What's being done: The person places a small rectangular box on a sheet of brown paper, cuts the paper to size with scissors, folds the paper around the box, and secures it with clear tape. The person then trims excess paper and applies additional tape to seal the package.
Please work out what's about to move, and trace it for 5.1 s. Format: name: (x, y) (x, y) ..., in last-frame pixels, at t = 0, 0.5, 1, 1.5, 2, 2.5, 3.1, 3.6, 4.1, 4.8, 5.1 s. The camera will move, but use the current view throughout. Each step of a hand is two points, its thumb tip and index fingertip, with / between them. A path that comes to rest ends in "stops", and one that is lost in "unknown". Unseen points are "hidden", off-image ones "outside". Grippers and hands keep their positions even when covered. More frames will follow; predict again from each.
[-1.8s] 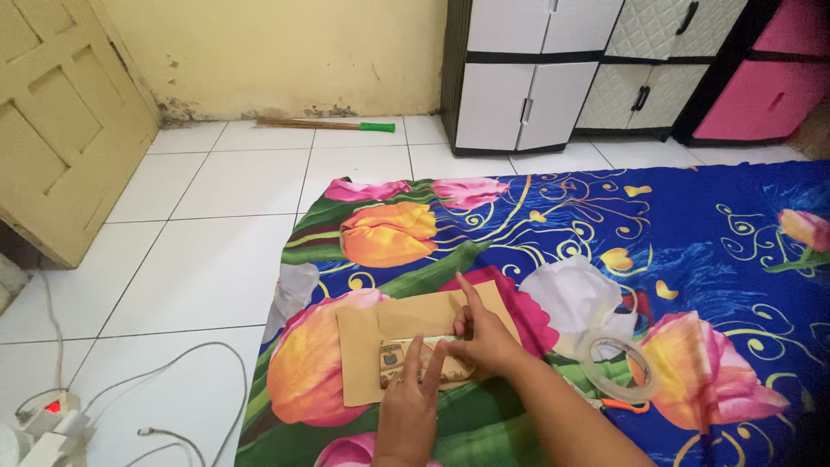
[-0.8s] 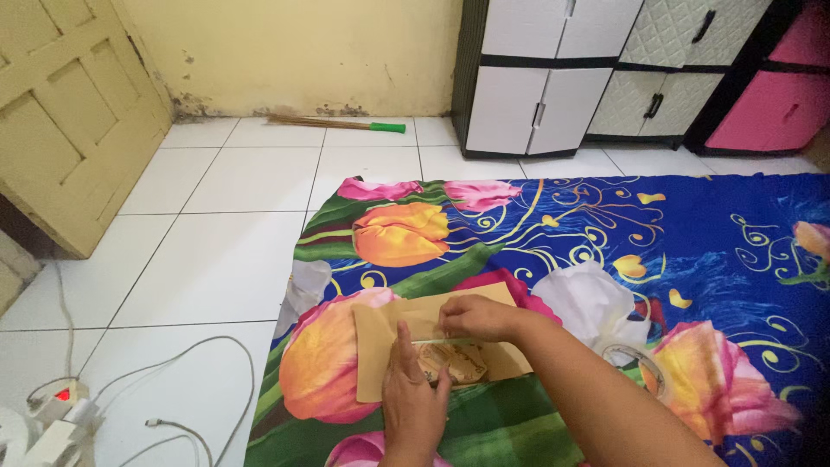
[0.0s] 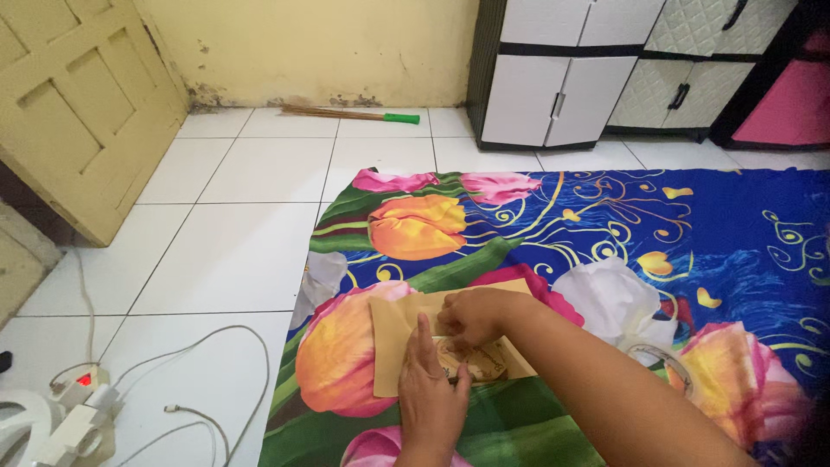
left hand: (463, 366)/(416, 315) (462, 364)/(418, 316) (463, 365)/(416, 317) (462, 366)/(416, 318) (461, 377)/(418, 322) (459, 370)/(411, 321) (461, 367)/(416, 319) (461, 368)/(417, 320) (462, 368)/(415, 319) (461, 369)/(417, 321) (461, 368)/(445, 334)
right hand: (453, 348)/(454, 335) (449, 297)/(456, 284) (461, 341)/(459, 329) (463, 328)/(466, 327) (444, 331)/(415, 312) (448, 322)/(447, 315) (489, 331)/(485, 332) (483, 343)/(490, 324) (489, 323)/(478, 323) (485, 337)/(480, 331) (498, 316)/(499, 303)

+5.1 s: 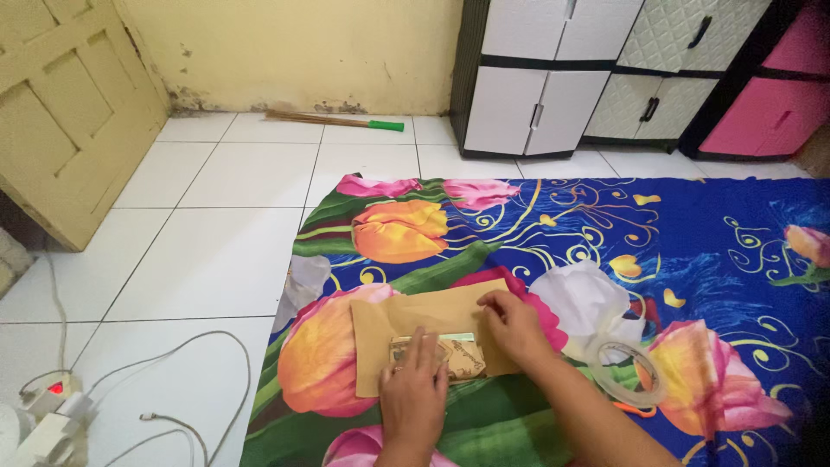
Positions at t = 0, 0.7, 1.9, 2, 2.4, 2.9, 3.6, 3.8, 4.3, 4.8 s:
small box wrapped in printed brown paper: (437, 353) (438, 366) (457, 290) (455, 289) (489, 331) (494, 329) (474, 319) (473, 317) (478, 313) (483, 303)
left hand: (443, 366)/(428, 334) (419, 343)/(409, 308) (447, 306)/(451, 299) (444, 307)/(448, 299) (479, 344)/(481, 328) (481, 341)/(482, 322) (467, 330)/(467, 314) (469, 326)/(466, 311) (482, 325)/(479, 316) (487, 327)/(480, 307)
right hand: (479, 316)/(480, 304) (458, 400)/(446, 334) (450, 357)/(514, 278) (464, 356)/(519, 280) (542, 322)/(523, 311) (527, 336)/(533, 307) (532, 328)/(536, 335) (522, 342)/(529, 348) (505, 344)/(515, 339) (512, 354)/(509, 332)

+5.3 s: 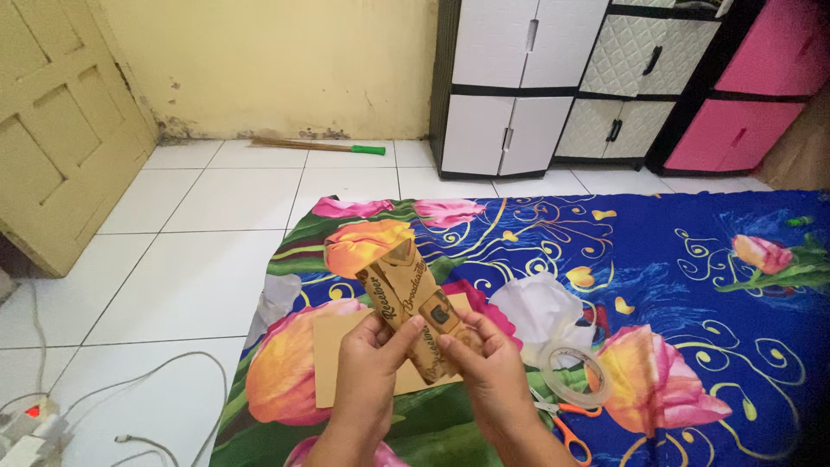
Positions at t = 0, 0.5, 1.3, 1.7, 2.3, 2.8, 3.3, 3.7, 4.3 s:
small box wrapped in printed brown paper: (418, 310) (444, 321) (430, 313) (430, 315) (457, 319) (461, 322) (464, 330) (466, 331) (448, 344)
left hand: (414, 320)/(414, 308) (415, 326)/(413, 315) (383, 308)/(398, 311) (388, 310)/(402, 318) (419, 333)/(423, 303) (424, 342)/(423, 310) (425, 346)/(431, 315) (431, 356)/(434, 317) (420, 347)/(420, 339)
right hand: (443, 340)/(447, 314) (485, 316)/(490, 300) (455, 323)/(466, 293) (456, 321)/(452, 305) (479, 311)/(473, 294) (478, 312)/(472, 297) (478, 321)/(496, 286) (483, 320)/(497, 287) (465, 333)/(484, 272)

